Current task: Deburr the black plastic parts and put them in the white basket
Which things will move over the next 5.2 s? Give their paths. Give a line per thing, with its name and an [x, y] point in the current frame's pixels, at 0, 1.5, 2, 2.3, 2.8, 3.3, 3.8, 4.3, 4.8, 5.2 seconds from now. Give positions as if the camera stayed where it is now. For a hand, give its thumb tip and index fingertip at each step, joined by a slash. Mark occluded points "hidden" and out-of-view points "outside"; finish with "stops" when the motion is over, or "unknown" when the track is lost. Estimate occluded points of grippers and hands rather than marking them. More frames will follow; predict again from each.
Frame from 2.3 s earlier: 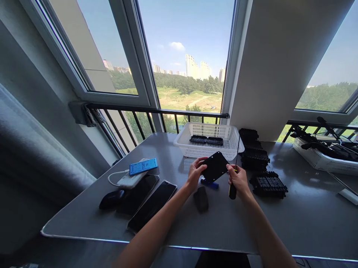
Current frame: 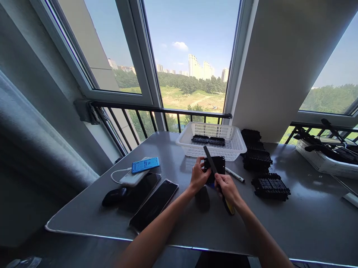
flat file with yellow-black handle: [219, 179] [228, 174] [234, 168] [232, 165] [225, 169] [225, 170] [226, 168] [231, 168] stops
left hand: [213, 169]/[208, 160] [206, 163]/[198, 158] [213, 167]/[209, 162] [211, 165]/[204, 159] stops
right hand: [216, 173]/[216, 186] [219, 172]/[222, 176] [233, 165]/[230, 174] [234, 164]/[228, 174] [224, 170]/[226, 177] [224, 170]/[229, 176] [227, 168]/[231, 176] [230, 167]/[234, 175] stops

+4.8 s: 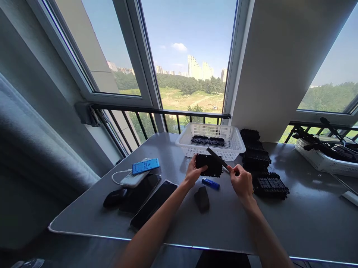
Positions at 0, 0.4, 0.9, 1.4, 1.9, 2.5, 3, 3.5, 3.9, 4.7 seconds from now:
black plastic part: [209, 165] [209, 166] [211, 166] [211, 166] [214, 169] [216, 171] [215, 171] [218, 165] [213, 172] [213, 170]
flat file with yellow-black handle: [229, 168] [229, 167] [222, 172] [226, 171] [232, 165] [237, 168] [237, 170] [237, 170] [232, 169] [218, 175]
left hand: [209, 166]/[204, 157] [209, 166]/[204, 157] [211, 168]/[206, 158] [210, 167]/[206, 158] [213, 170]/[209, 160] [215, 170]/[210, 160] [207, 160]/[208, 157] [209, 167]/[207, 160] [215, 169]/[212, 164] [214, 168]/[210, 163]
right hand: [228, 167]/[232, 175] [229, 166]/[233, 174] [222, 170]/[227, 177] [226, 168]/[231, 176] [223, 168]/[229, 164] [227, 166]/[228, 168] [226, 167]/[228, 166] [227, 165]/[230, 167] [230, 164]/[227, 170] [217, 173]/[217, 182]

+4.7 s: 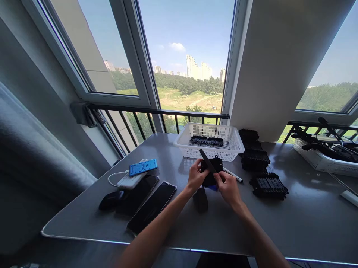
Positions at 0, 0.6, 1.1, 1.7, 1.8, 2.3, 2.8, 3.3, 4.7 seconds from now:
black plastic part: [211, 171] [208, 169] [206, 167] [213, 166] [215, 164] [214, 162] [209, 159] [210, 158] [212, 160]
flat file with yellow-black handle: [217, 176] [221, 177] [229, 173] [233, 175] [235, 173] [234, 171] [232, 169] [223, 176] [224, 176]
left hand: [213, 169]/[208, 164] [209, 166]/[204, 162] [206, 163]/[201, 159] [208, 163]/[206, 161] [207, 163]/[207, 164] [206, 162]/[205, 160] [202, 160]/[200, 155] [202, 166]/[198, 154] [202, 159]/[204, 157]
right hand: [215, 174]/[216, 183] [218, 172]/[219, 183] [227, 166]/[226, 176] [225, 167]/[230, 170] [227, 166]/[231, 170] [229, 165]/[229, 170] [231, 166]/[230, 176] [220, 173]/[222, 182] [222, 173]/[221, 179]

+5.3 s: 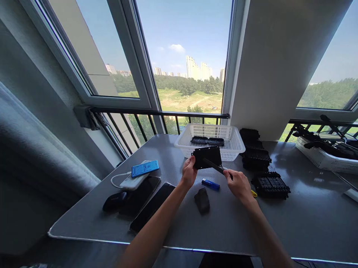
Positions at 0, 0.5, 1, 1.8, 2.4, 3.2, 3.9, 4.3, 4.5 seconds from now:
black plastic part: [207, 157] [206, 160] [201, 158] [214, 166] [217, 162] [216, 160] [212, 162] [204, 165] [207, 167]
flat file with yellow-black handle: [228, 175] [229, 174] [230, 174] [230, 171] [235, 170] [232, 173] [232, 172] [230, 170] [230, 170]
left hand: [195, 155]/[199, 155] [197, 156]/[197, 153] [194, 155]/[193, 153] [211, 166]/[206, 157] [215, 167]/[208, 163] [206, 163]/[208, 168] [209, 165]/[200, 155] [206, 166]/[194, 162] [207, 168]/[195, 163]
right hand: [225, 172]/[225, 179] [227, 170]/[226, 177] [227, 171]/[226, 178] [222, 169]/[223, 172] [227, 167]/[229, 165] [224, 168]/[221, 165] [224, 169]/[221, 166] [227, 167]/[223, 171] [229, 166]/[228, 176]

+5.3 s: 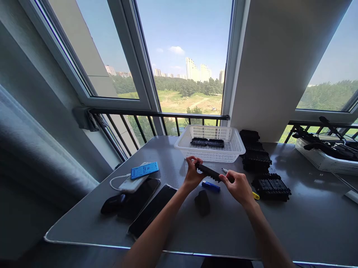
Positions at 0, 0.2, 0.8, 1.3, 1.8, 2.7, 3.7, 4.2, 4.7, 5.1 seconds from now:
flat file with yellow-black handle: [225, 179] [225, 179] [227, 178] [230, 176] [228, 176] [232, 177] [241, 175] [238, 172] [230, 179] [232, 178]
left hand: [208, 173]/[196, 162] [207, 173]/[196, 162] [206, 171]/[193, 161] [207, 171]/[195, 160] [211, 175]/[200, 164] [208, 174]/[203, 169] [211, 169]/[208, 164] [210, 170]/[207, 163] [212, 175]/[211, 169] [209, 174]/[208, 168]
right hand: [221, 176]/[227, 184] [221, 176]/[227, 184] [222, 176]/[229, 184] [222, 174]/[226, 180] [219, 179]/[222, 181] [223, 173]/[227, 177] [239, 164]/[235, 169] [238, 168]/[238, 181] [223, 174]/[230, 183] [224, 174]/[231, 183]

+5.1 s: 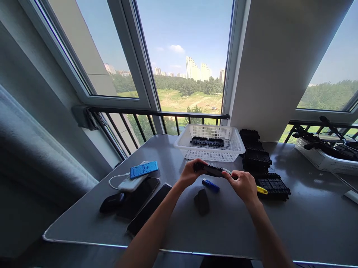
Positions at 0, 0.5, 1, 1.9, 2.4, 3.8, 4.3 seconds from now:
black plastic part: [209, 169] [210, 172] [208, 169] [208, 171] [199, 158] [213, 171] [211, 162]
flat file with yellow-black handle: [231, 178] [230, 179] [230, 178] [229, 178] [233, 171] [242, 192] [242, 192]
left hand: [208, 173]/[207, 167] [210, 175]/[208, 169] [207, 172]/[206, 167] [208, 174]/[207, 168] [198, 160]/[194, 155] [209, 171]/[210, 170] [207, 164]/[201, 155]
right hand: [224, 173]/[231, 182] [223, 173]/[229, 184] [224, 173]/[230, 183] [223, 173]/[230, 183] [231, 166]/[232, 180] [219, 172]/[219, 172] [222, 172]/[220, 168]

